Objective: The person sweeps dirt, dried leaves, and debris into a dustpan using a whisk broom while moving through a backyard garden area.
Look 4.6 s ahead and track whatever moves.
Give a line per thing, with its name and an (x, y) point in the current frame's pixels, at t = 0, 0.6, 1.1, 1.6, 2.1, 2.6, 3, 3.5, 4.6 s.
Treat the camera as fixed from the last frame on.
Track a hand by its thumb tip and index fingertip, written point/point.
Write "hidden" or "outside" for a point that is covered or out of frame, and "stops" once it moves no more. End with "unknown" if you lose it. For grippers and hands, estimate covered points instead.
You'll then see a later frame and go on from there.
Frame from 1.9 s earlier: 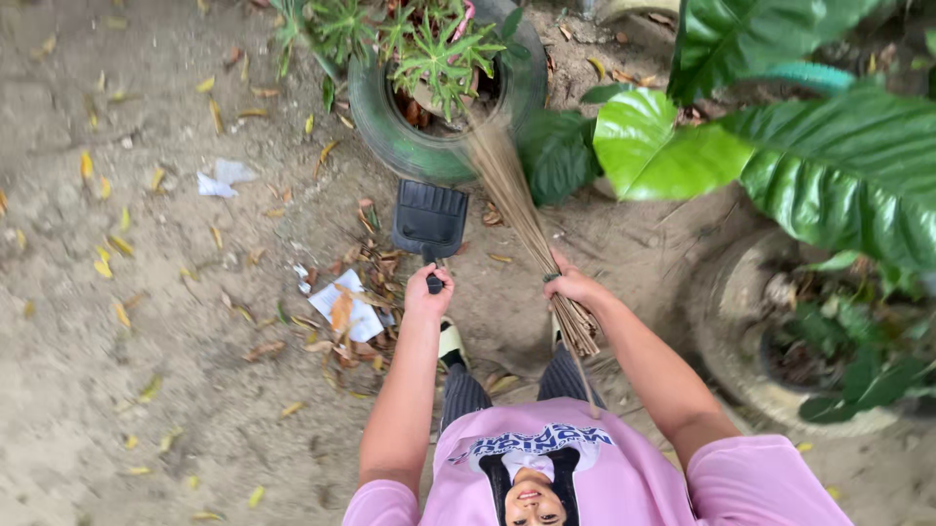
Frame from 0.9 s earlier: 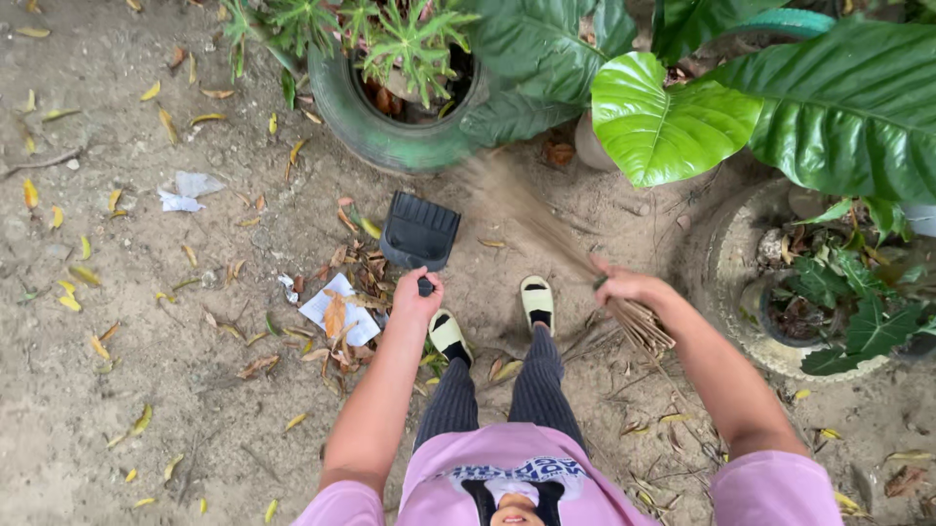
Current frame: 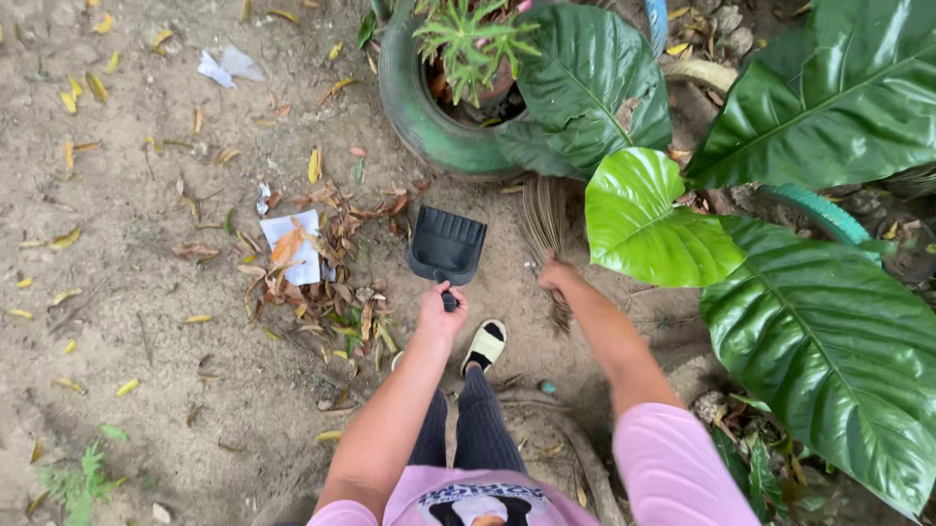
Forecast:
black plastic dustpan: (445, 250) (383, 262) (349, 298) (349, 275) (459, 292) (374, 344) (312, 370) (273, 391) (248, 341)
stick whisk broom: (547, 234) (520, 282) (463, 347) (572, 259) (582, 291) (453, 305) (427, 364) (383, 345) (308, 228)
left hand: (449, 280)/(451, 283) (393, 313)/(396, 316) (353, 330)/(356, 331) (389, 320)/(395, 320) (457, 328)/(468, 324) (403, 377)/(411, 373) (336, 417)/(345, 413) (303, 427)/(314, 425) (327, 385)/(334, 374)
right hand: (547, 288)/(547, 250) (524, 339)/(529, 298) (449, 385)/(469, 351) (559, 312)/(580, 274) (627, 346)/(610, 300) (488, 337)/(483, 336) (413, 351)/(408, 357) (375, 344)/(373, 350) (334, 224)/(332, 238)

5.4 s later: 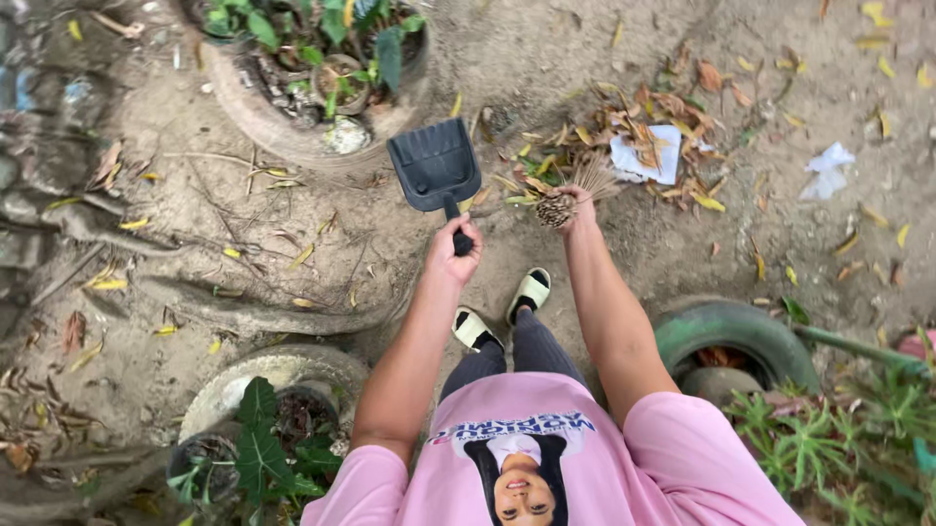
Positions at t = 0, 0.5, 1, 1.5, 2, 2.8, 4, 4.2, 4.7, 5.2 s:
black plastic dustpan: (436, 169) (406, 173) (405, 292) (459, 248) (476, 266) (515, 242) (362, 357) (300, 390) (204, 422) (134, 367)
stick whisk broom: (578, 193) (556, 170) (547, 189) (612, 206) (612, 223) (701, 175) (515, 198) (431, 277) (339, 285) (162, 231)
left hand: (464, 214)/(465, 219) (405, 209)/(416, 202) (456, 311)/(465, 307) (491, 277)/(497, 276) (500, 291)/(509, 291) (533, 277)/(538, 280) (416, 371)/(422, 371) (378, 401)/(386, 399) (310, 441)/(321, 436) (211, 374)/(221, 368)
right hand: (562, 180)/(555, 181) (527, 172)/(519, 176) (565, 189)/(560, 195) (635, 216)/(631, 222) (642, 237)/(632, 229) (716, 211)/(705, 194) (497, 237)/(496, 240) (443, 286)/(441, 291) (359, 303)/(363, 309) (191, 226)/(194, 241)

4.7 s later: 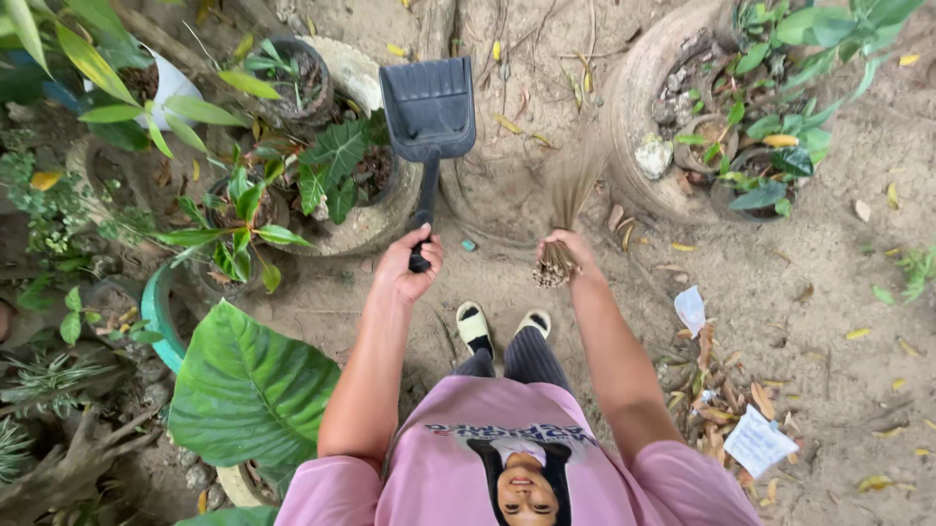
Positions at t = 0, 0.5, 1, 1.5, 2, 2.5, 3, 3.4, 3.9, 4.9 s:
black plastic dustpan: (430, 120) (457, 29) outside outside outside outside outside outside outside outside
stick whisk broom: (565, 212) (611, 40) outside outside outside outside outside outside outside outside
left hand: (425, 227)/(431, 236) (460, 107)/(467, 116) outside outside outside outside outside outside outside outside
right hand: (549, 235)/(542, 238) (623, 69)/(602, 71) outside outside outside outside outside outside outside outside

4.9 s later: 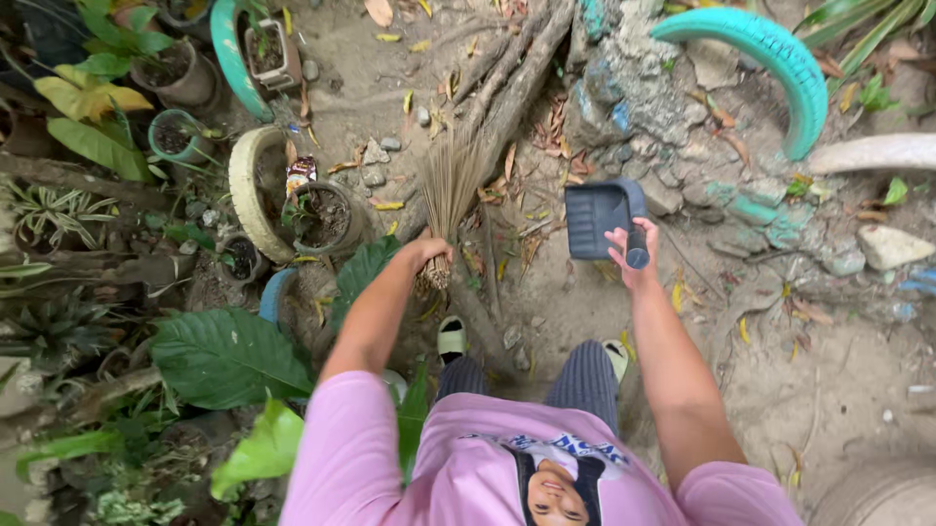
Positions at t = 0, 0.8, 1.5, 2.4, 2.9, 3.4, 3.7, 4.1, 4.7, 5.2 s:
black plastic dustpan: (603, 221) (623, 250) (572, 238) (597, 179) (581, 198) (586, 199) (591, 213) (585, 212) (578, 200) (580, 235)
stick whisk broom: (445, 205) (485, 246) (500, 142) (522, 99) (527, 111) (513, 134) (507, 87) (516, 91) (491, 121) (487, 150)
left hand: (451, 261)/(431, 237) (463, 279)/(466, 254) (467, 188)/(473, 151) (468, 108)/(475, 105) (467, 96)/(485, 101) (449, 138)/(487, 131) (446, 121)/(482, 106) (445, 97)/(478, 93) (465, 160)/(460, 163) (469, 193)/(469, 189)
right hand: (621, 228)/(637, 215) (644, 248)/(661, 253) (635, 242)/(640, 251) (627, 201)/(641, 205) (622, 204)/(628, 220) (620, 212)/(628, 225) (621, 217)/(629, 228) (624, 223)/(635, 236) (610, 217)/(619, 229) (603, 254)/(618, 268)

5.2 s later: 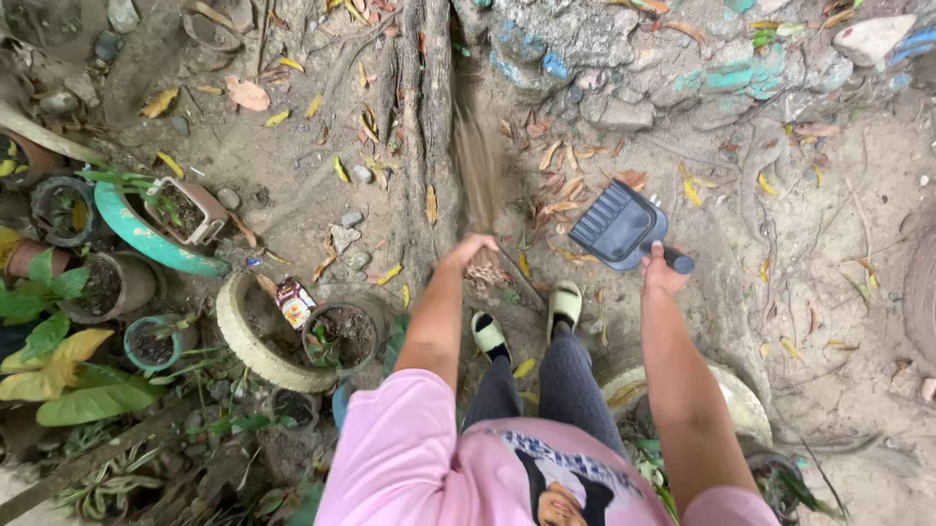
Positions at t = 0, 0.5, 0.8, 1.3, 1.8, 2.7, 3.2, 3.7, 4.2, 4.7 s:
black plastic dustpan: (620, 228) (568, 240) (545, 252) (588, 278) (594, 286) (623, 332) (696, 344) (738, 368) (815, 407) (823, 415)
stick whisk broom: (480, 197) (459, 220) (425, 318) (436, 357) (517, 357) (523, 344) (623, 334) (686, 363) (652, 355) (643, 351)
left hand: (493, 253)/(482, 240) (446, 316)/(431, 292) (436, 351)/(436, 357) (457, 392)/(459, 400) (548, 387)/(549, 391) (539, 379)/(540, 384) (621, 369)/(619, 375) (670, 398)/(669, 405) (626, 369)/(622, 378) (629, 349)/(625, 361)
right hand: (657, 238)/(676, 240) (629, 228)/(632, 237) (613, 225)/(618, 234) (634, 250)/(641, 256) (648, 275)/(663, 270) (676, 310)/(689, 312) (755, 338)/(769, 346) (806, 379)/(819, 387) (839, 441)/(849, 453) (852, 494)/(855, 504)

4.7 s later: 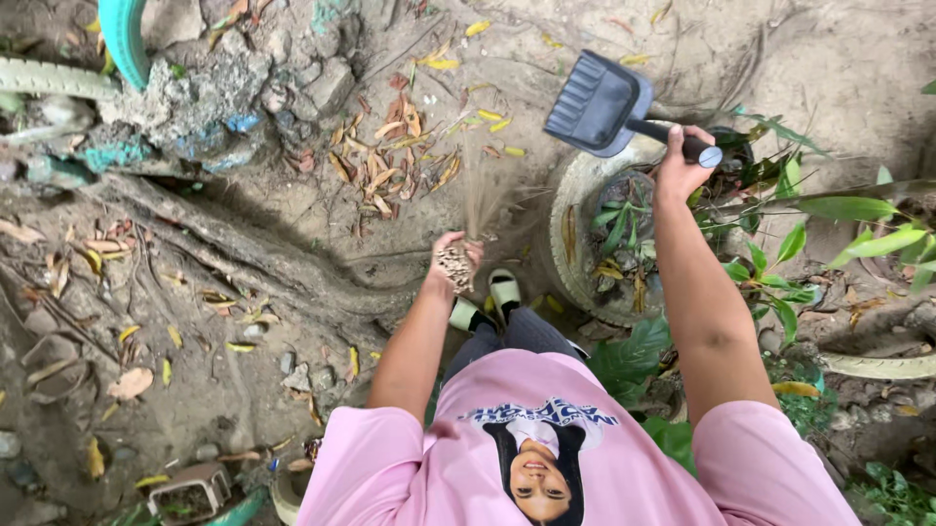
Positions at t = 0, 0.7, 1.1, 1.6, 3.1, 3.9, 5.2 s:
black plastic dustpan: (601, 107) (656, 115) (654, 111) (541, 141) (431, 146) (395, 171) (502, 110)
stick whisk broom: (471, 219) (537, 243) (507, 206) (392, 227) (330, 194) (316, 248) (457, 164)
left hand: (462, 230)/(470, 239) (506, 246)/(531, 259) (488, 234)/(511, 237) (421, 261)/(409, 247) (346, 260)/(325, 223) (347, 282)/(322, 258) (490, 159)/(499, 165)
right hand: (676, 127)/(687, 130) (736, 126)/(747, 133) (744, 149)/(751, 155) (622, 123)/(633, 125) (483, 108)/(490, 102) (453, 125)/(460, 127) (562, 70)/(573, 65)

